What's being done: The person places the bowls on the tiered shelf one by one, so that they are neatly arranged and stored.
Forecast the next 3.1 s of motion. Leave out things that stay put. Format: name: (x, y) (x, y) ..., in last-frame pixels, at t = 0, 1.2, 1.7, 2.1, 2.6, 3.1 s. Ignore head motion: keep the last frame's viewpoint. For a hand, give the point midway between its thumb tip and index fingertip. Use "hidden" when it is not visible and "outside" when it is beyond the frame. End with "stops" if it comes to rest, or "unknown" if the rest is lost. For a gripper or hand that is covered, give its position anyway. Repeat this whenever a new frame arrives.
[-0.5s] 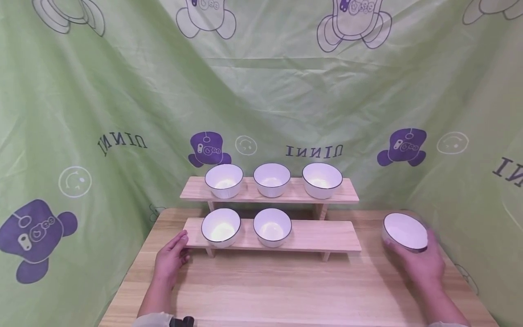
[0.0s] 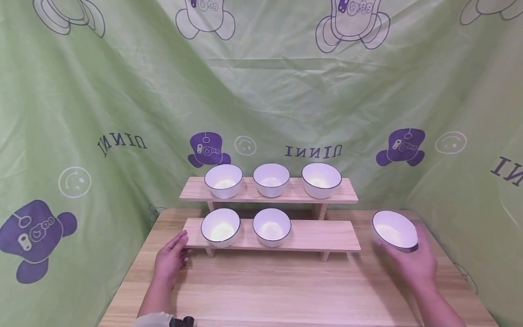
white bowl with dark rim: (395, 232) (363, 232) (351, 232) (343, 233) (330, 232) (322, 230)
right hand: (401, 235) (371, 237) (358, 237) (349, 237) (336, 235) (327, 232)

